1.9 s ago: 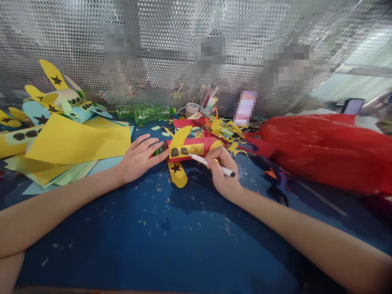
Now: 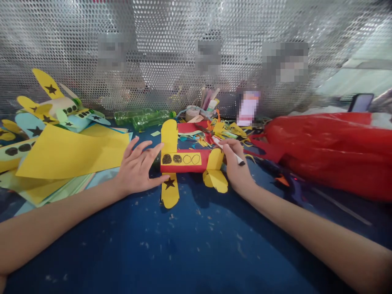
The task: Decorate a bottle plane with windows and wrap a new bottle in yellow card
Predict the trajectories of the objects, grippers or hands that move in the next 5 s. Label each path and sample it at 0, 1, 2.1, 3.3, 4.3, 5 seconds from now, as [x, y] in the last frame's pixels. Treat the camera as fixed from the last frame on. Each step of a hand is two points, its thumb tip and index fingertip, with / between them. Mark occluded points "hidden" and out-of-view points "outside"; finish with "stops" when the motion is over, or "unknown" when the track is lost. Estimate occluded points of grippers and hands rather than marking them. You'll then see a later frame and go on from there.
white marker with black cap: [228, 151] [231, 151] [219, 134] [209, 139] [208, 141] [206, 143]
left hand: [166, 174]/[164, 144] [168, 176]/[170, 153] [190, 201]/[193, 172] [189, 196]/[192, 172] stops
right hand: [223, 145]/[220, 147] [228, 145]/[221, 147] [192, 131]/[197, 139] [189, 137]/[203, 144] [187, 139]/[200, 146] [186, 141]/[199, 147]

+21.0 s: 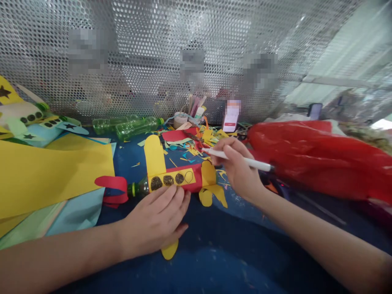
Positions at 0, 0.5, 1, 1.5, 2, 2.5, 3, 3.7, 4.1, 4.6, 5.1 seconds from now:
white marker with black cap: [238, 159] [226, 180] [223, 175] stops
right hand: [223, 145]/[217, 152] [206, 169]/[212, 175] [201, 165]/[214, 173] [200, 166]/[212, 175] stops

